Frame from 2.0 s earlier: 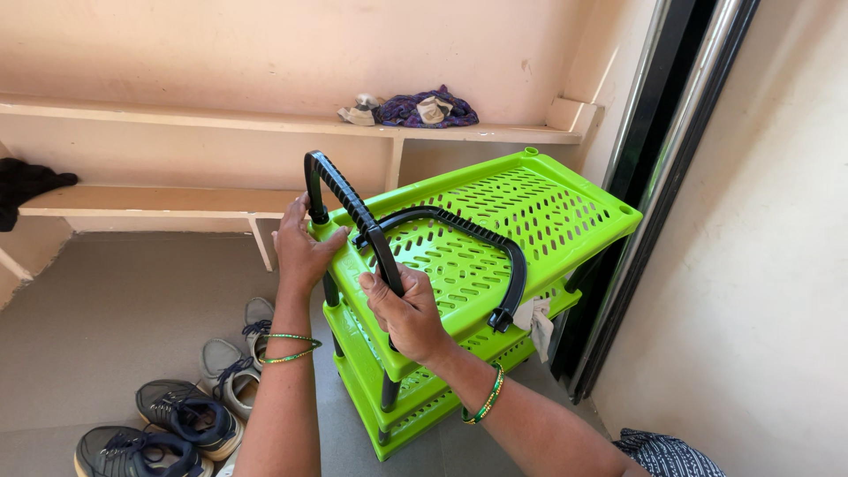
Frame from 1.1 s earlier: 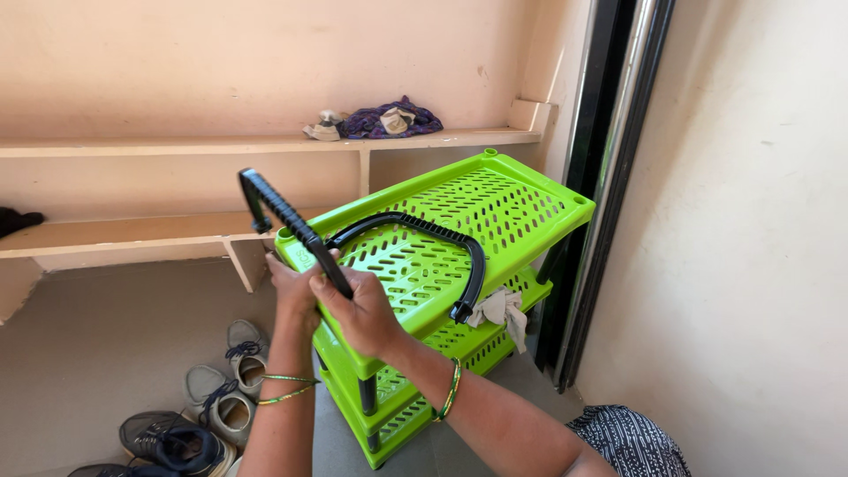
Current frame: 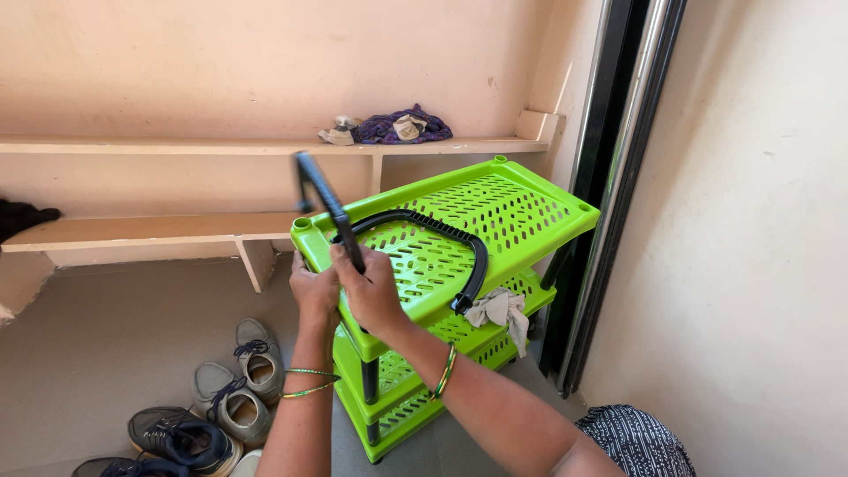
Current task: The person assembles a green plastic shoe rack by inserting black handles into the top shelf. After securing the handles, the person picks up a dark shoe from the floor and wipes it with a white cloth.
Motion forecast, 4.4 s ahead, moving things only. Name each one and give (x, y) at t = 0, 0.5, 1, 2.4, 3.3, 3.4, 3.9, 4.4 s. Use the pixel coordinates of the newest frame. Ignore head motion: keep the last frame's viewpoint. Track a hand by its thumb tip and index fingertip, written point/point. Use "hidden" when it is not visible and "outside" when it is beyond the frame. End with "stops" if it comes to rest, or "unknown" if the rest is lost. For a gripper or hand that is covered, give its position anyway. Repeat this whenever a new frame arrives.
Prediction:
green plastic shoe rack: (445, 260) (446, 258) (452, 255) (394, 251) stops
black plastic handle: (323, 189) (322, 184) (267, 219) (543, 132) (506, 136) (502, 138) (492, 140) (494, 140)
left hand: (343, 253)/(311, 237) (343, 254)/(314, 240) (346, 258)/(321, 239) (388, 218)/(346, 180) (460, 171)/(446, 141) (457, 173)/(446, 143) (445, 177)/(443, 147) (448, 173)/(445, 146)
right hand: (331, 251)/(339, 277) (335, 260)/(341, 280) (336, 278)/(358, 302) (577, 180)/(549, 206) (557, 175)/(533, 197) (557, 175)/(533, 196) (549, 181)/(527, 198) (549, 185)/(530, 202)

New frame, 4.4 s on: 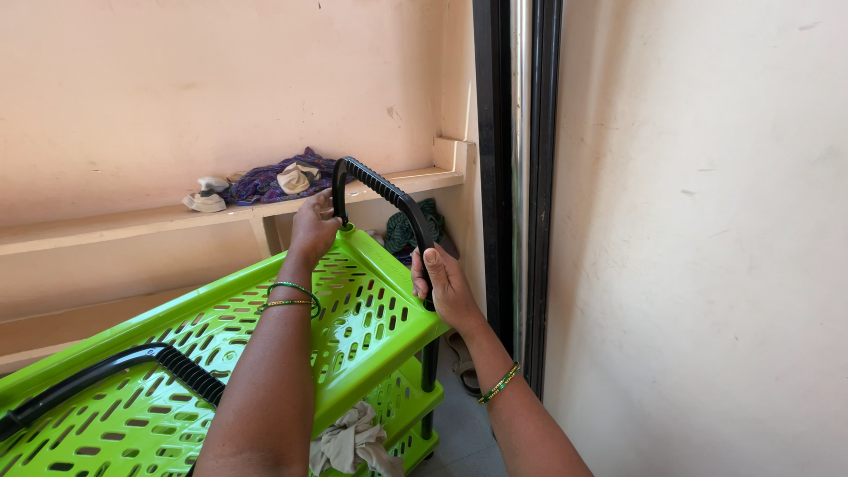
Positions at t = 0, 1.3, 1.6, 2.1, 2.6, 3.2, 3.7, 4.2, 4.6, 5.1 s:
left hand: (340, 221)/(334, 188) (344, 222)/(336, 188) (343, 226)/(338, 197) (351, 200)/(330, 199) (350, 208)/(333, 197) (348, 208)/(332, 195) (353, 175)/(357, 177) (354, 160)/(353, 176) (364, 160)/(362, 180) (350, 180)/(348, 192)

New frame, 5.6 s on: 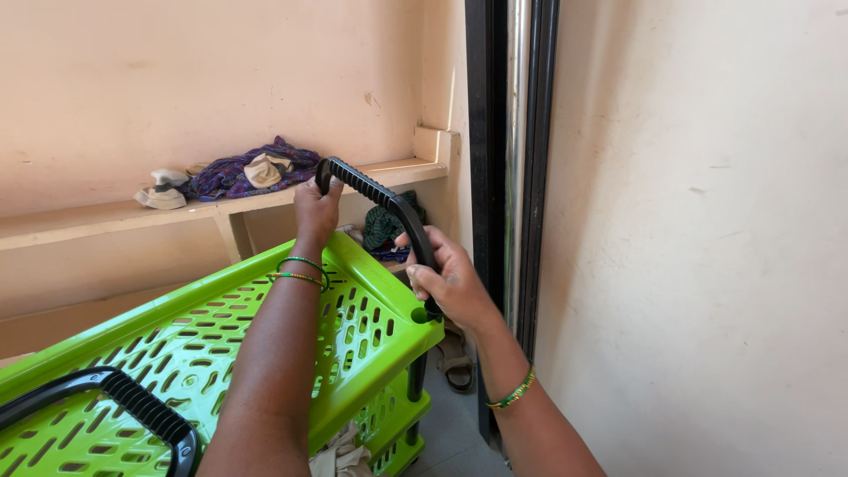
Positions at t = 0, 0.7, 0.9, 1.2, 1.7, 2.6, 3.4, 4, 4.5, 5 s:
black plastic handle: (362, 183) (361, 181) (362, 180) (354, 187) (351, 187) (357, 185) (345, 191) (350, 189) (358, 188) (360, 189)
left hand: (339, 178)/(336, 193) (338, 175)/(339, 187) (338, 177)/(337, 189) (336, 178)/(335, 194) (337, 175)/(332, 194) (337, 175)/(334, 192) (330, 178)/(331, 183) (335, 180)/(332, 187) (336, 215)/(321, 227) (338, 213)/(322, 223)
right hand: (405, 264)/(401, 248) (402, 239)/(412, 265) (401, 243)/(411, 266) (390, 259)/(395, 274) (389, 262)/(389, 280) (389, 232)/(398, 247) (373, 244)/(381, 260) (376, 239)/(384, 258) (379, 237)/(376, 253) (383, 238)/(389, 252)

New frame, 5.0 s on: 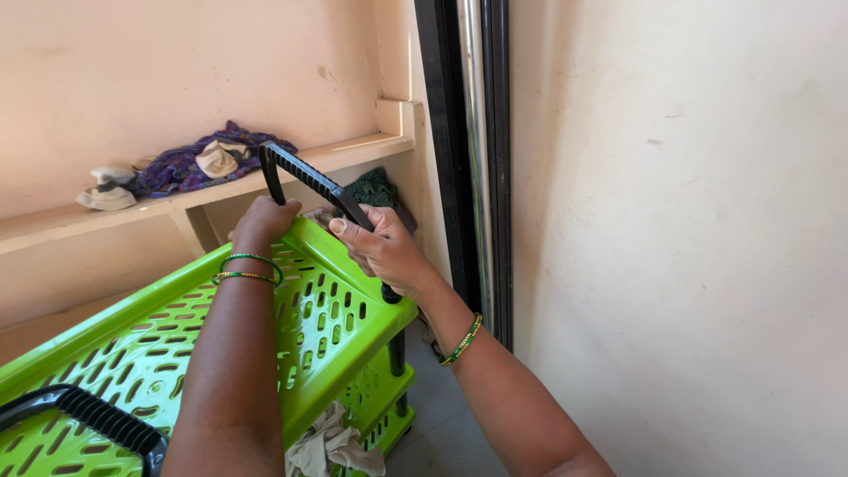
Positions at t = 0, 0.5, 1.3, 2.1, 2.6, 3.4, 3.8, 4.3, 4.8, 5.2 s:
green plastic shoe rack: (172, 360) (173, 364) outside outside outside (156, 423) (161, 419) (160, 416) (148, 423) (145, 405)
black plastic handle: (305, 174) (307, 169) (318, 174) (331, 167) (308, 169) (303, 169) (306, 168) (305, 167) (300, 170) (300, 172)
left hand: (298, 201)/(283, 213) (317, 212)/(270, 208) (357, 399)/(305, 327) outside (362, 257)/(360, 260) (398, 239)/(389, 257) (401, 244)/(392, 260) (385, 227)/(386, 248) (252, 219)/(267, 226) (270, 183)/(245, 180)
right hand: (337, 224)/(346, 237) (339, 218)/(346, 234) (353, 238)/(361, 227) (420, 262)/(414, 251) (382, 327)/(380, 278) (376, 324)/(364, 298) (375, 323)/(366, 298) (380, 320)/(365, 293) (385, 305)/(363, 284) (355, 300)/(344, 258)

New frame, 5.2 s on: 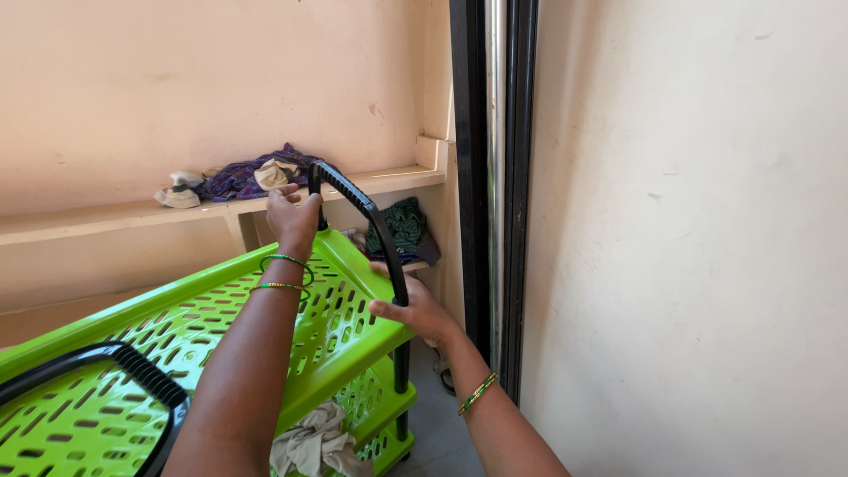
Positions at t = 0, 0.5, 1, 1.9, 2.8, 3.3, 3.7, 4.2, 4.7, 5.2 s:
green plastic shoe rack: (205, 351) (243, 313) (241, 307) (198, 401) (191, 446) (270, 405) (266, 392) stops
black plastic handle: (344, 187) (336, 189) (339, 186) (388, 218) stops
black plastic handle: (148, 374) (148, 374) (148, 374) (148, 374) (148, 374) (148, 374) (148, 374) (247, 340) (222, 296) (197, 237)
left hand: (317, 194)/(297, 189) (330, 187)/(329, 190) (333, 195)/(329, 195) (262, 247)/(248, 198) outside (106, 393)/(95, 367) (174, 413)/(174, 378) (244, 435)/(219, 417) (208, 427)/(190, 406) (167, 437)/(156, 420)
right hand: (378, 300)/(372, 264) (362, 312)/(364, 272) (367, 309)/(365, 270) (383, 306)/(393, 258) (434, 300)/(434, 288) (498, 294)/(499, 288) (557, 288)/(567, 280) (425, 317)/(433, 300) (300, 314)/(313, 257) (149, 253)/(186, 235)

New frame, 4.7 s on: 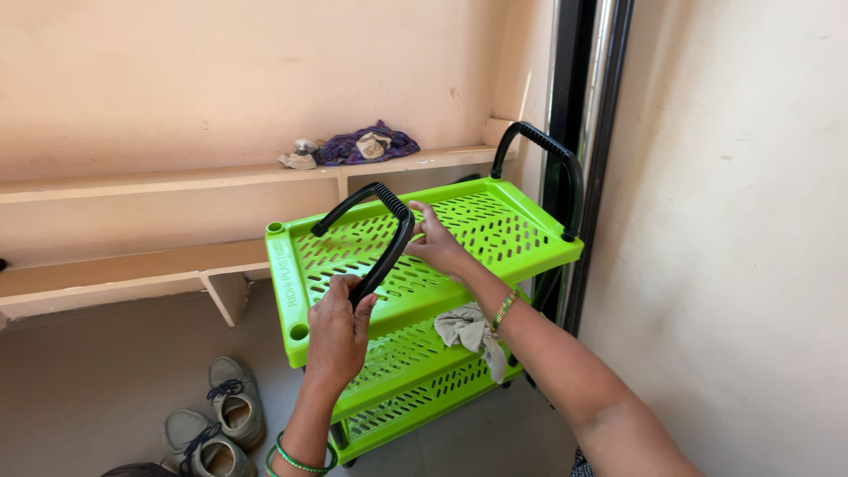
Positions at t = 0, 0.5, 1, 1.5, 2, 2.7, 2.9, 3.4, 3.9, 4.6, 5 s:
green plastic shoe rack: (424, 276) (424, 276) (424, 276) (424, 276) (419, 253) (422, 257) (422, 256) (422, 257) (421, 266) stops
black plastic handle: (391, 200) (351, 170) (319, 182) (315, 188) (297, 183) (277, 172) (277, 172) (282, 189) (269, 187) (250, 194) (249, 198)
left hand: (372, 296)/(357, 284) (362, 288)/(349, 280) (259, 272)/(281, 270) (277, 275)/(272, 262) (311, 284)/(285, 257) (307, 288)/(288, 259) (311, 283)/(289, 259) (303, 287)/(287, 258) (304, 283)/(289, 260) (302, 285)/(280, 260) (301, 284)/(281, 261)
right hand: (401, 246)/(409, 204) (294, 194)/(310, 186) (275, 198)/(288, 192) (275, 205)/(300, 194) (271, 207)/(297, 193) (269, 208)/(288, 197) (267, 208)/(288, 198) (264, 210)/(289, 202) (295, 227)/(299, 225) (287, 317)/(282, 303) (291, 324)/(286, 311)

